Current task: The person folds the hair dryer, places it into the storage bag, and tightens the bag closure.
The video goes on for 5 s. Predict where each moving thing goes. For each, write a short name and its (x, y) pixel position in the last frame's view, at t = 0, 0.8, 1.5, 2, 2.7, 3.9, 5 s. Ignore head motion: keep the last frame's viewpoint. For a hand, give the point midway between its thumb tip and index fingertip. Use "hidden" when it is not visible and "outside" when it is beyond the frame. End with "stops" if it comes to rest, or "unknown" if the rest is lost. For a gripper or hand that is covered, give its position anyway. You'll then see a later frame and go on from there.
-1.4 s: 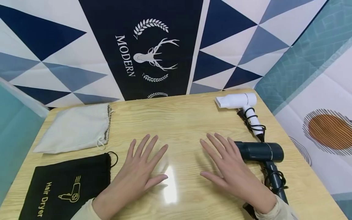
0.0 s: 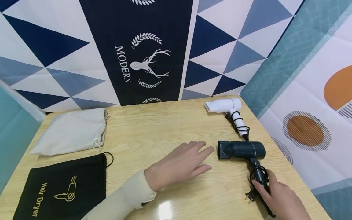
dark teal folding hair dryer: (247, 155) (251, 154) (250, 154) (248, 154) (246, 153) (207, 133) (161, 126)
left hand: (217, 158) (245, 147) (243, 149) (241, 148) (240, 154) (202, 135) (161, 130)
right hand: (265, 177) (266, 177) (265, 177) (264, 176) (268, 176) (232, 151) (192, 139)

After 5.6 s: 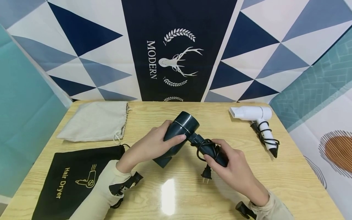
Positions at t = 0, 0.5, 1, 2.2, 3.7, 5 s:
dark teal folding hair dryer: (184, 134) (186, 131) (187, 131) (188, 132) (196, 138) (199, 151)
left hand: (187, 131) (188, 128) (191, 127) (192, 122) (198, 131) (203, 145)
right hand: (213, 150) (216, 149) (219, 148) (222, 145) (225, 145) (226, 155)

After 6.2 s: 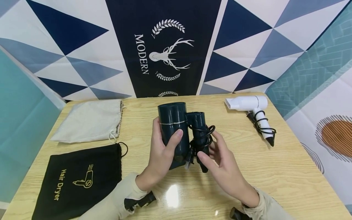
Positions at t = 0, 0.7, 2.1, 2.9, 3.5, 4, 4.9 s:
dark teal folding hair dryer: (184, 134) (187, 135) (181, 139) (178, 144) (176, 146) (175, 147) (172, 152)
left hand: (182, 122) (186, 124) (176, 140) (162, 145) (137, 147) (123, 153) (120, 166)
right hand: (209, 140) (208, 139) (211, 136) (207, 138) (205, 139) (203, 139) (199, 142)

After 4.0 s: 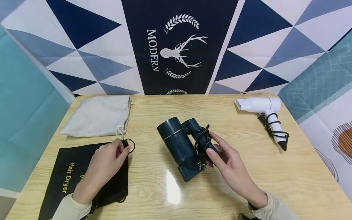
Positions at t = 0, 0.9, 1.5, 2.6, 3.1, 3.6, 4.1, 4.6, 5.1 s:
dark teal folding hair dryer: (185, 147) (181, 152) (179, 154) (176, 156) (169, 158) (162, 162) (153, 167) (142, 169) (135, 171)
left hand: (131, 151) (128, 163) (119, 162) (110, 161) (107, 162) (107, 160) (105, 161) (107, 161) (108, 160)
right hand: (214, 141) (209, 143) (204, 144) (202, 146) (195, 147) (188, 148) (176, 152) (165, 154) (156, 156)

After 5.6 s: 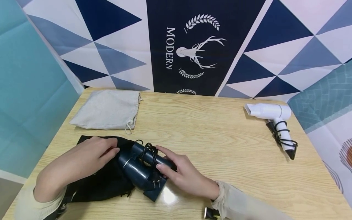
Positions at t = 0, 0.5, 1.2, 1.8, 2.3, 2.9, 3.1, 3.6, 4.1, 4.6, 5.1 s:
dark teal folding hair dryer: (144, 169) (139, 172) (138, 173) (139, 173) (142, 174) (143, 174) (143, 175) (140, 177) (134, 182) (132, 186) (131, 184)
black drawstring bag with gold print: (101, 169) (101, 168) (104, 168) (106, 168) (109, 166) (104, 165) (104, 166) (100, 164) (94, 163) (91, 169) (93, 165)
left hand: (122, 154) (123, 154) (130, 156) (133, 156) (137, 159) (141, 163) (142, 163) (141, 162) (140, 163) (139, 166) (138, 161)
right hand: (161, 156) (155, 156) (145, 160) (145, 163) (145, 165) (144, 161) (143, 163) (142, 166) (137, 169) (133, 169) (134, 167)

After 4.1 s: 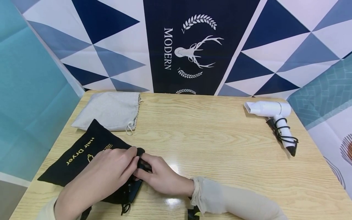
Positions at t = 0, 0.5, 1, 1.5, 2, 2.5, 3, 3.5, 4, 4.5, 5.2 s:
black drawstring bag with gold print: (95, 163) (93, 169) (94, 165) (97, 162) (111, 165) (114, 169) stops
left hand: (141, 163) (140, 165) (138, 161) (142, 163) (151, 168) (154, 169) (157, 166) (157, 171) (167, 188) (158, 202) (158, 219)
right hand: (137, 169) (134, 168) (135, 167) (138, 158) (136, 155) (138, 163) (150, 160) (161, 158) (164, 143) (163, 151) (166, 153)

